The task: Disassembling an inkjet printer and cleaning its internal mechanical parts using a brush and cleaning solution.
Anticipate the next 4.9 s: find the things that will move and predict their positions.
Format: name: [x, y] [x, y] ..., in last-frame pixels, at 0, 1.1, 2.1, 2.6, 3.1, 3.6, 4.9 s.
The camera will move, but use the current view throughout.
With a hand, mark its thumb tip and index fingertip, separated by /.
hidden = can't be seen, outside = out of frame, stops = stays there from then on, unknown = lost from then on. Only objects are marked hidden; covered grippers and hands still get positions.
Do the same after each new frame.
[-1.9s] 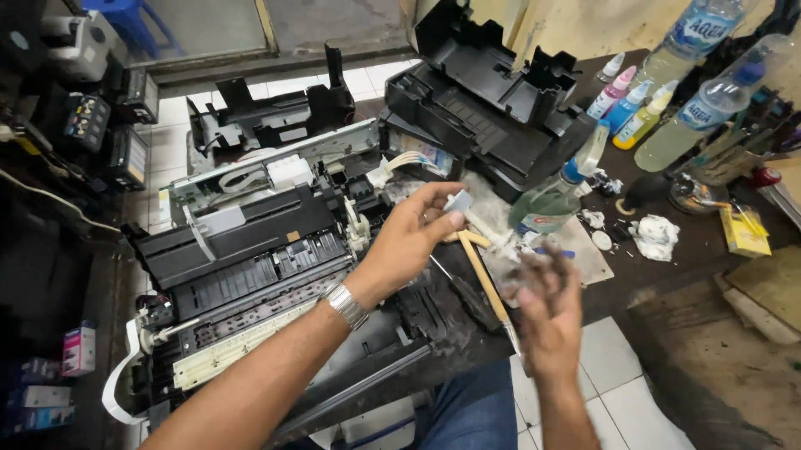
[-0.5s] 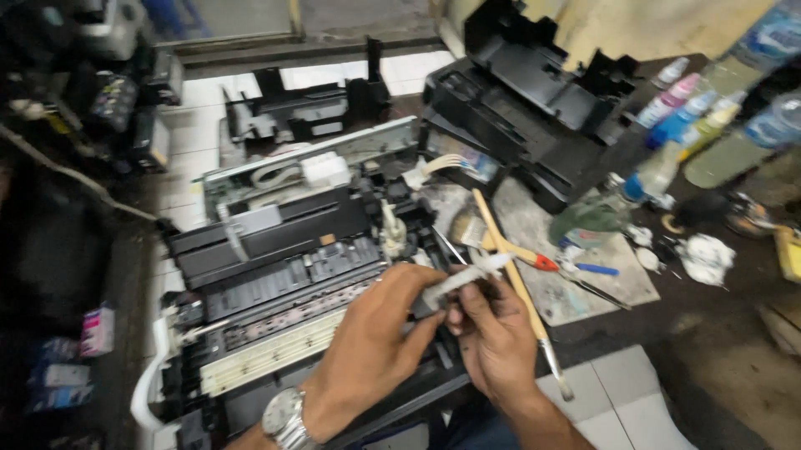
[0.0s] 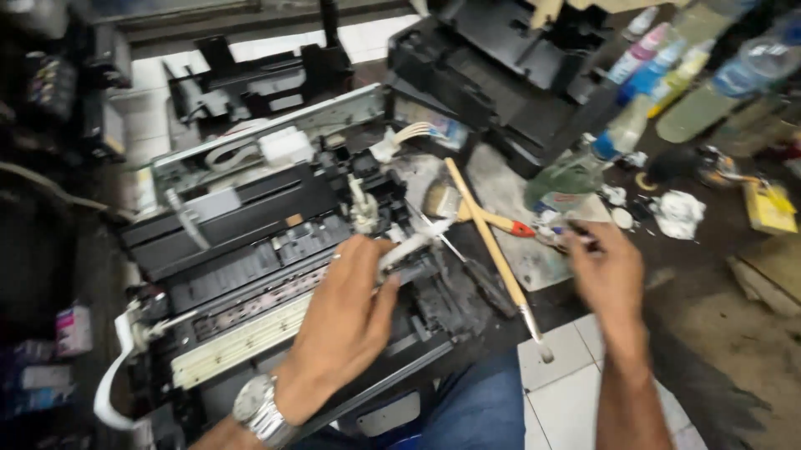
white plastic roller shaft with gear: [403, 249] [395, 251] [404, 258] [406, 257] [404, 260] [402, 267] [402, 267]
small blue-handled screwdriver: hidden [620, 253] [462, 286] [453, 281] [454, 280] [467, 272] [457, 287]
left hand: [398, 278]/[394, 261] [388, 266]/[393, 258] [392, 271]/[399, 273] [392, 271]/[400, 273] [393, 272]/[398, 271] [392, 276]/[389, 290] [391, 276]/[389, 292]
right hand: [561, 238]/[562, 225] [626, 251]/[630, 257] [467, 302]/[471, 288] [455, 297]/[457, 281] [455, 297]/[458, 279] [467, 287]/[472, 268] [461, 301]/[462, 284]

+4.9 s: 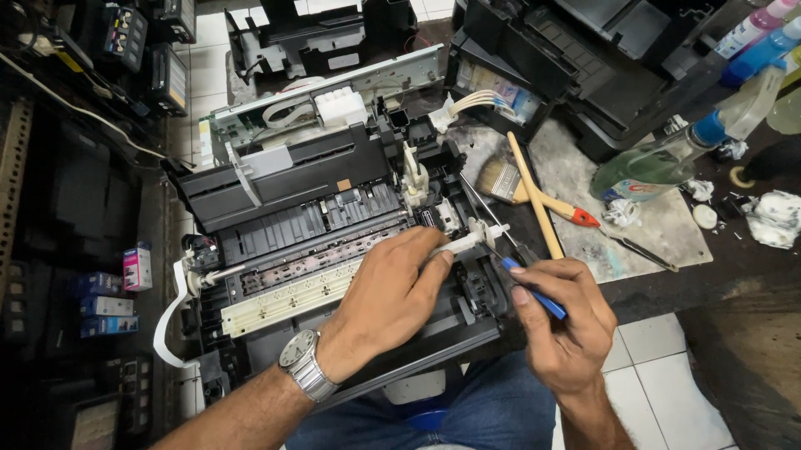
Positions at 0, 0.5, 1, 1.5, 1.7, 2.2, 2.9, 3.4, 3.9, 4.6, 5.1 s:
small blue-handled screwdriver: [519, 274] [520, 270] [531, 265] [544, 278] [534, 289] [513, 279] [503, 273] [503, 272] [539, 274] [529, 276] [521, 275]
left hand: [446, 253]/[440, 269] [446, 253]/[439, 271] [450, 259]/[436, 278] [447, 246]/[450, 250] [442, 241]/[446, 249] [445, 243]/[445, 251] [452, 245]/[447, 256] [452, 249]/[450, 255] [450, 250]/[448, 251] [456, 253]/[450, 248] [457, 257]/[451, 255]
right hand: [519, 289]/[523, 271] [521, 284]/[524, 269] [530, 281]/[536, 263] [541, 293]/[552, 278] [528, 303]/[537, 287] [504, 291]/[512, 279] [492, 286]/[504, 271] [492, 286]/[507, 270] [536, 291]/[548, 270] [534, 285]/[540, 269] [526, 286]/[531, 266]

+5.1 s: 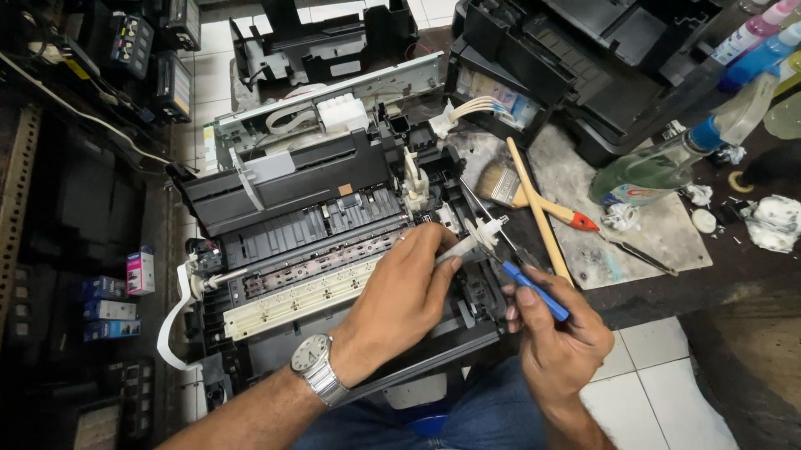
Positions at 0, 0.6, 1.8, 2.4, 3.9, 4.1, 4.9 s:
small blue-handled screwdriver: [521, 278] [534, 288] [527, 281] [573, 272] hidden hidden hidden
small crumpled stained tissue: [621, 217] [621, 217] [621, 217] [621, 217] [552, 238] [496, 244] [501, 242]
left hand: [457, 260]/[451, 258] [458, 263]/[449, 262] [461, 265]/[450, 263] [459, 268]/[446, 271] [460, 270]/[448, 273] [457, 269]/[448, 274] [461, 278]/[464, 273]
right hand: [525, 288]/[530, 269] [539, 294]/[548, 279] [530, 286]/[538, 270] [579, 277]/[589, 265] [577, 259]/[572, 239] [520, 274]/[492, 252] [488, 254]/[483, 241]

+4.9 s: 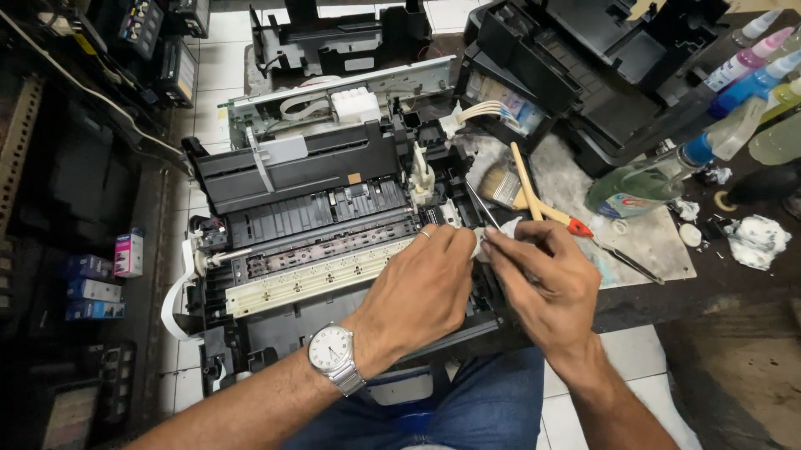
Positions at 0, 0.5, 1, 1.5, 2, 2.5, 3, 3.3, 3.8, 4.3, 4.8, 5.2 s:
white plastic roller shaft with gear: [477, 244] [481, 251] [474, 241] [475, 236] [472, 233] [471, 242] [451, 221] [455, 226] [450, 212] [458, 219] [455, 227] [460, 229]
small crumpled stained tissue: [507, 231] [519, 227] [505, 246] [537, 247] [509, 237] [517, 245] [523, 243] [519, 223] [506, 229] [533, 210] [506, 213] [510, 222]
left hand: [464, 266]/[466, 262] [462, 275]/[468, 267] [458, 284]/[466, 265] [451, 267]/[457, 260] [454, 281]/[457, 268] [460, 259]/[464, 255] [456, 228]/[446, 235] [459, 234]/[443, 236] [445, 218]/[439, 220] [461, 230]/[452, 226] [458, 236]/[452, 230] [462, 239]/[447, 239]
right hand: [491, 245]/[488, 232] [508, 233]/[512, 217] [481, 236]/[486, 229] [518, 235]/[522, 234] [486, 224]/[488, 217] [497, 240]/[504, 236] [511, 247]/[527, 243] [506, 231]/[516, 222] [491, 243]/[505, 235] [521, 227]/[529, 213] [499, 233]/[495, 215] [504, 247]/[501, 231]

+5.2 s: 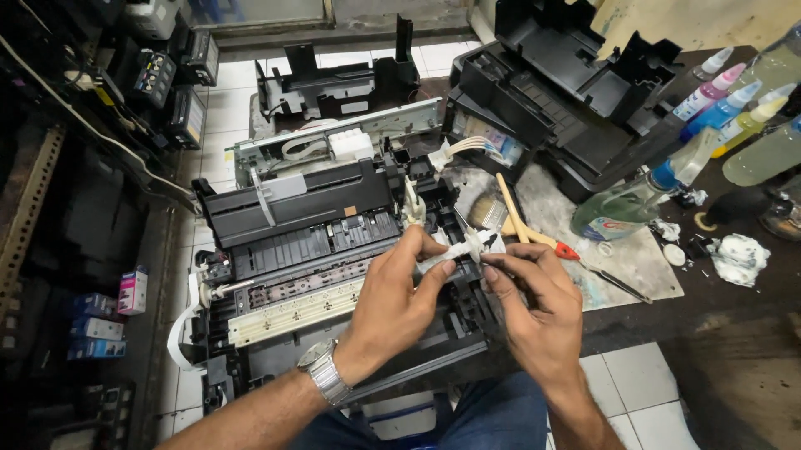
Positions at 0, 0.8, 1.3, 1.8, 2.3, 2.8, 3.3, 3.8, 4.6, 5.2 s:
small crumpled stained tissue: [493, 245] [493, 242] [510, 242] [495, 249] [495, 246] [483, 241] [484, 235] [485, 242] [487, 242] [474, 236]
left hand: [450, 263]/[437, 263] [443, 251]/[436, 250] [440, 248]/[436, 248] [440, 247]/[438, 250] [445, 252]/[446, 266] [448, 249]/[450, 266] [447, 254]/[452, 266] [454, 261]/[455, 275] [451, 266]/[448, 274] [442, 263]/[444, 274]
right hand: [490, 269]/[487, 255] [486, 267]/[484, 250] [502, 265]/[507, 246] [481, 269]/[489, 252] [477, 266]/[487, 251] [473, 261]/[476, 242] [469, 257]/[475, 235] [471, 256]/[476, 239] [478, 260]/[479, 240] [468, 258]/[469, 243]

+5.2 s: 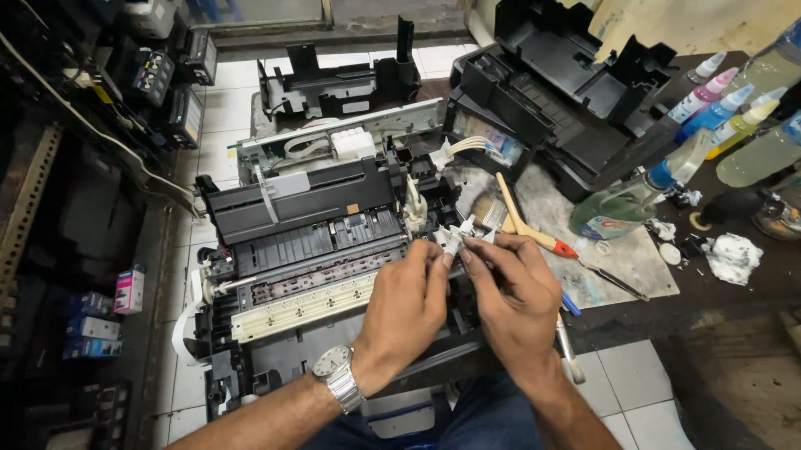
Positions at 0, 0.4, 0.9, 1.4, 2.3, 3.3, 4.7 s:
small crumpled stained tissue: [477, 234] [479, 242] [495, 245] [480, 239] [490, 242] [492, 245] [514, 253]
right hand: [470, 255]/[472, 241] [472, 260]/[471, 248] [489, 264]/[491, 248] [472, 257]/[472, 237] [478, 256]/[486, 249] [479, 255]/[488, 250] [510, 262]/[526, 239]

